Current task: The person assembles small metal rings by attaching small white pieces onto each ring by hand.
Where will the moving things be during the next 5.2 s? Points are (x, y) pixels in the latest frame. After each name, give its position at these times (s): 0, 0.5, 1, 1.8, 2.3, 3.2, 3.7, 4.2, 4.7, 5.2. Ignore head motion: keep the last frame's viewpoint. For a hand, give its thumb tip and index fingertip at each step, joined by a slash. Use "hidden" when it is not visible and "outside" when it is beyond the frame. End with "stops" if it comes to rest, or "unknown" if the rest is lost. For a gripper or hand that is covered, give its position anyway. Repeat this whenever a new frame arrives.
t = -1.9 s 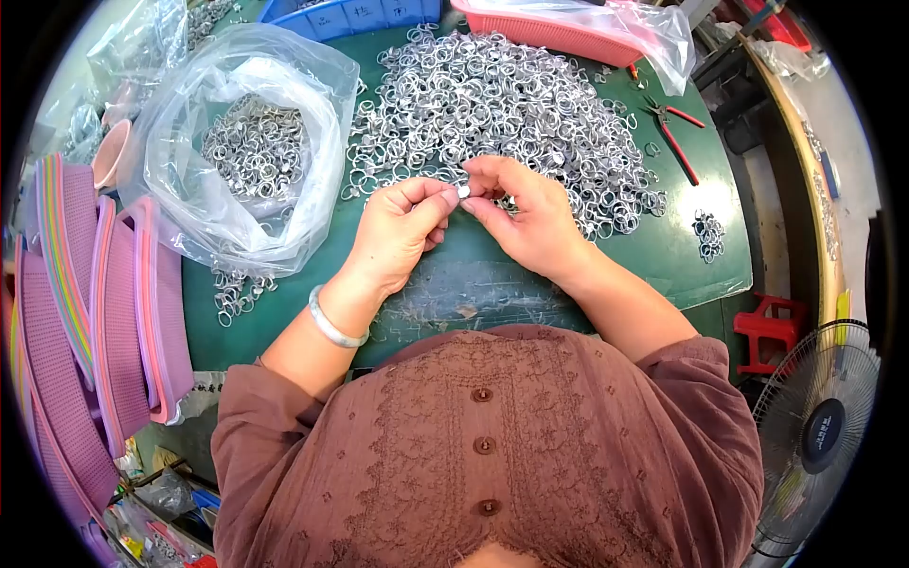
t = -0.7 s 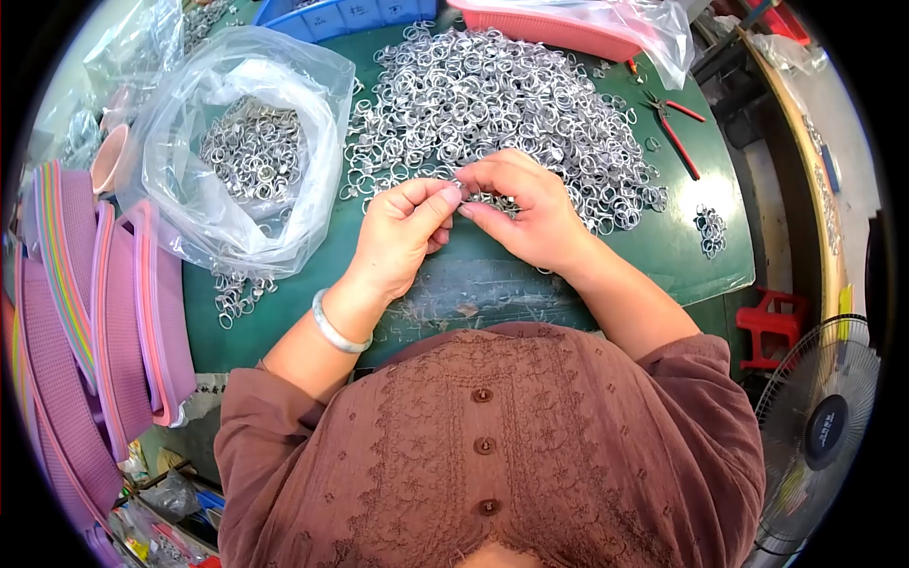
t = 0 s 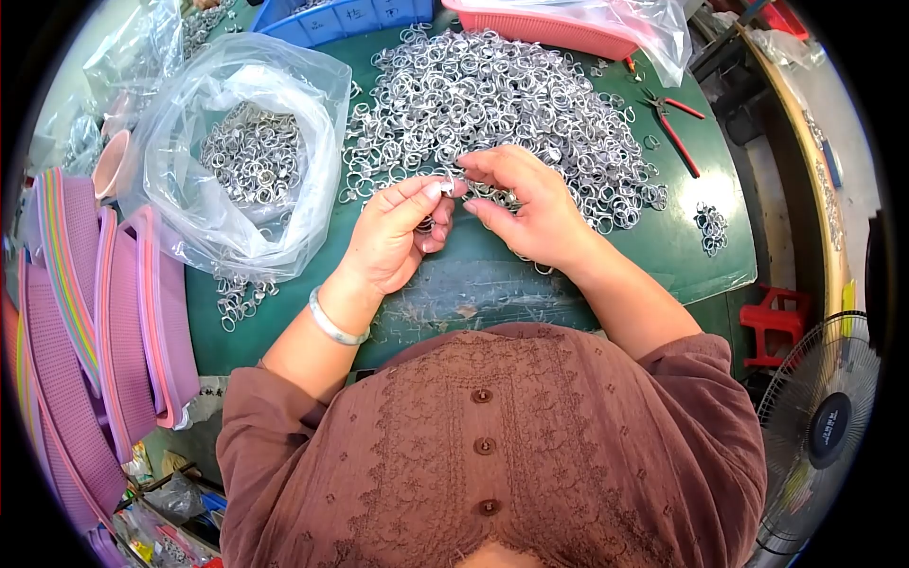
bunch of silver rings: (425, 224) (404, 195) (407, 213) hidden hidden (428, 228) (427, 224) (408, 197) (418, 223) hidden
silver metal ring: hidden hidden hidden (476, 174) (476, 186) (451, 185) (444, 184) hidden hidden hidden
left hand: (435, 184)/(458, 189) (385, 164)/(420, 159) (416, 177)/(428, 177) (436, 188)/(447, 186) (451, 196)/(463, 195) (436, 184)/(457, 188) (435, 180)/(459, 179) (391, 166)/(421, 167) (436, 187)/(444, 188) (458, 203)/(463, 202)
right hand: (475, 203)/(467, 166) (478, 196)/(474, 184) (470, 181)/(469, 180) (482, 167)/(468, 158) (478, 184)/(464, 182) (482, 179)/(471, 161) (489, 178)/(476, 161) (483, 206)/(481, 202) (485, 198)/(484, 195) (475, 181)/(469, 190)

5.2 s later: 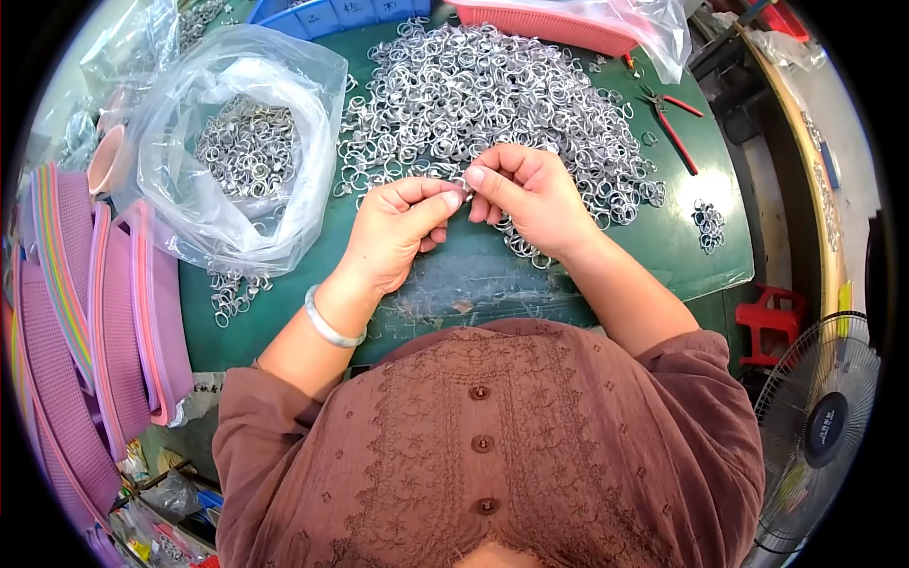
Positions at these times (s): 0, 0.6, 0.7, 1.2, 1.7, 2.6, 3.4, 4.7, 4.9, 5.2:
silver metal ring: (467, 185) (455, 186) (456, 186) (451, 179) (444, 176) hidden hidden hidden hidden hidden
left hand: (455, 197)/(460, 195) (442, 186)/(448, 188) (444, 186)/(450, 189) (433, 176)/(453, 184) (429, 175)/(455, 180) (425, 176)/(436, 184) (439, 184)/(444, 185) (447, 190)/(448, 195) (447, 188)/(451, 196) (424, 174)/(443, 179)
right hand: (472, 175)/(466, 183) (465, 199)/(453, 180) (467, 203)/(456, 179) (470, 200)/(461, 153) (475, 194)/(465, 152) (475, 192)/(477, 189) (480, 236)/(483, 224) (473, 199)/(461, 155) (472, 203)/(454, 170) (477, 190)/(470, 149)

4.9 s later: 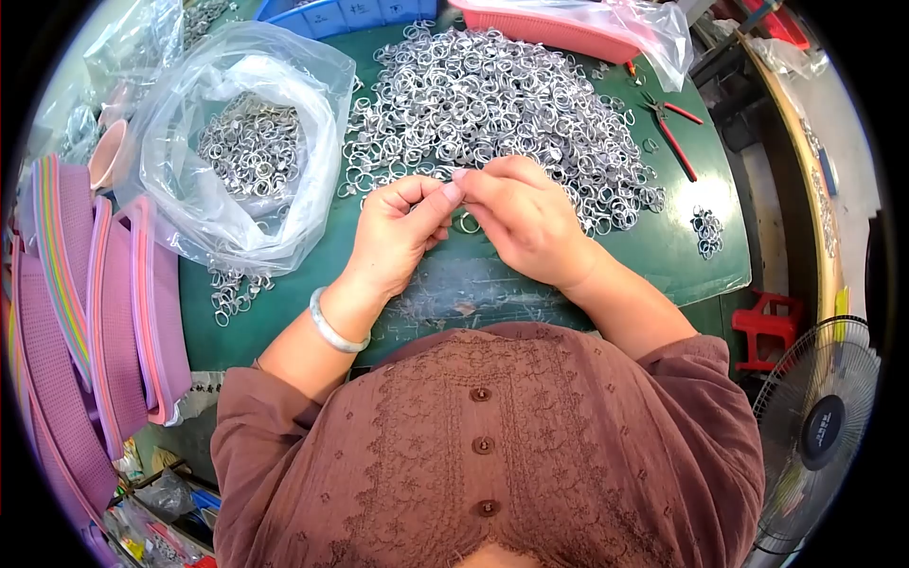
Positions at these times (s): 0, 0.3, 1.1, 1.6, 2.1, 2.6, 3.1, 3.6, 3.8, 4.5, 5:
bunch of silver rings: hidden (422, 218) (430, 219) (413, 195) (414, 213) (427, 238) (430, 236) (431, 233) (430, 231) (428, 227) (387, 252)
silver metal ring: (469, 223) (469, 223) (469, 223) (469, 223) (465, 230) (469, 190) (468, 187) (463, 188) (464, 188) (459, 184) hidden
left hand: (454, 191)/(458, 198) (432, 176)/(450, 181) (442, 183)/(458, 176) (400, 168)/(424, 156) (418, 176)/(436, 170) (455, 203)/(460, 205) (454, 200)/(458, 199) (452, 199)/(456, 194) (453, 195)/(458, 193) (445, 185)/(460, 182) (377, 207)/(407, 214)
right hand: (479, 206)/(462, 173) (484, 193)/(479, 152) (499, 180)/(491, 153) (480, 219)/(477, 209) (477, 224)/(472, 218) (481, 198)/(487, 192) (482, 196)/(487, 189) (476, 202)/(482, 193) (480, 204)/(482, 183) (487, 196)/(482, 152) (491, 185)/(486, 151)

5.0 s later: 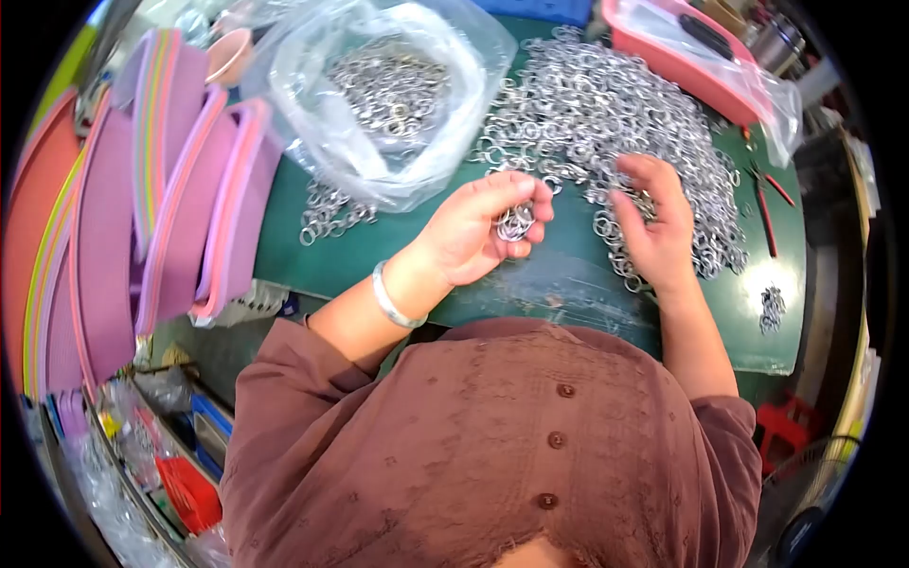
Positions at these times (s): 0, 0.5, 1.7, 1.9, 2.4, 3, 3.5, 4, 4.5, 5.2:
bunch of silver rings: (514, 222) (325, 104) hidden hidden hidden hidden hidden hidden hidden hidden
silver metal ring: hidden hidden (550, 197) (550, 197) (551, 200) (580, 202) (618, 184) (616, 186) (610, 189) (595, 175)
left hand: (519, 179)/(542, 194) (314, 69)/(325, 59) (553, 199)/(558, 183) (548, 205)/(554, 187) (551, 202)/(552, 186) (568, 206)/(581, 192) (604, 189)/(607, 175) (596, 194)/(603, 191) (601, 194)/(604, 189) (583, 168)/(603, 174)
right hand: (618, 195)/(624, 164) (625, 193)/(628, 171) (615, 202)/(617, 185) (610, 203)/(611, 186) (608, 206)/(610, 190) (604, 218)/(603, 193) (614, 206)/(621, 174) (615, 202)/(617, 174) (615, 206)/(617, 179) (623, 197)/(627, 169)

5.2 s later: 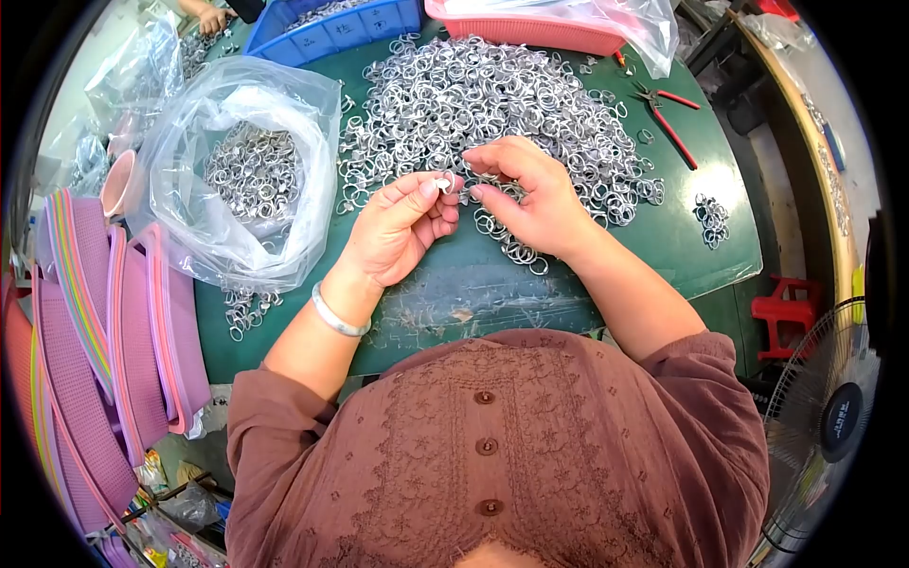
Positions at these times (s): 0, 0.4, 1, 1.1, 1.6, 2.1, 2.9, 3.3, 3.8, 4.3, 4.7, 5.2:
silver metal ring: (443, 183) (397, 195) hidden hidden hidden hidden hidden hidden hidden hidden hidden hidden
silver metal ring: hidden (427, 228) (426, 220) (426, 193) (435, 192) (435, 191) (432, 181) (431, 181) (435, 190) (401, 212) (397, 217) hidden
left hand: (428, 182)/(452, 178) (378, 165)/(404, 156) (386, 168)/(395, 180) (404, 179)/(410, 197) (425, 188)/(433, 194) (421, 188)/(432, 193) (413, 180)/(436, 178) (414, 182)/(436, 180) (416, 182)/(429, 190) (406, 180)/(415, 182) (390, 176)/(405, 170) (424, 187)/(432, 187)
right hand: (482, 192)/(473, 163) (478, 197)/(469, 181) (436, 210)/(436, 204) (446, 198)/(448, 191) (446, 206)/(441, 172) (450, 205)/(445, 180) (457, 201)/(446, 160) (452, 201)/(444, 161) (448, 205)/(440, 179) (461, 185)/(452, 166) (471, 204)/(472, 204) (459, 168)/(458, 171)

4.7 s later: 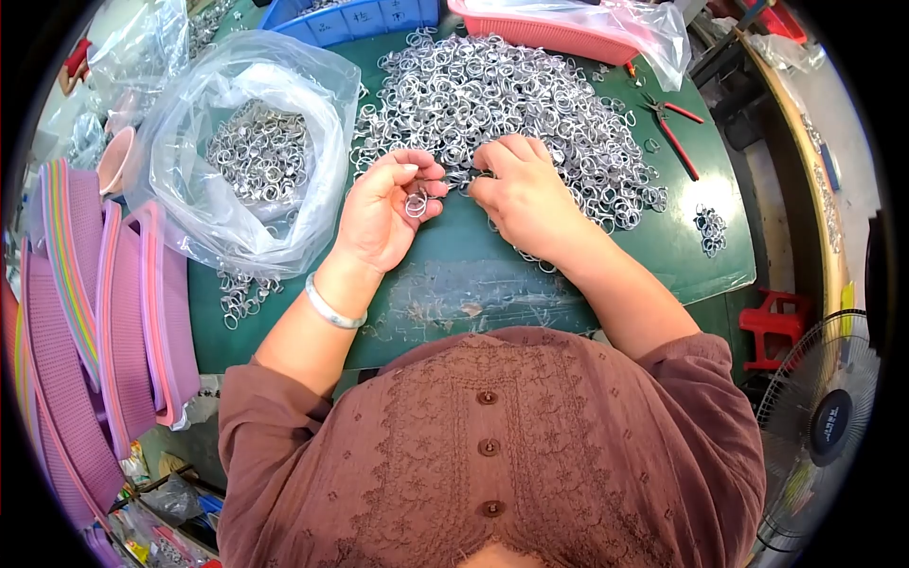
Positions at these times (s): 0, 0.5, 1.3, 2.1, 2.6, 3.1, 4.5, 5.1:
silver metal ring: hidden (472, 169) (461, 180) (463, 178) (464, 180) (459, 174) (460, 176) (368, 268)
left hand: (410, 165)/(424, 160) (445, 177)/(452, 178) (445, 179)/(451, 183) (445, 179)/(453, 178) (463, 195)/(461, 173) (457, 187)/(457, 177) (454, 190)/(455, 182) (365, 276)/(358, 274)
right hand: (488, 199)/(488, 198) (481, 161)/(479, 164) (470, 198)/(460, 166) (475, 191)/(472, 164) (479, 189)/(475, 164) (471, 192)/(470, 172) (476, 186)/(476, 176) (478, 181)/(473, 173)

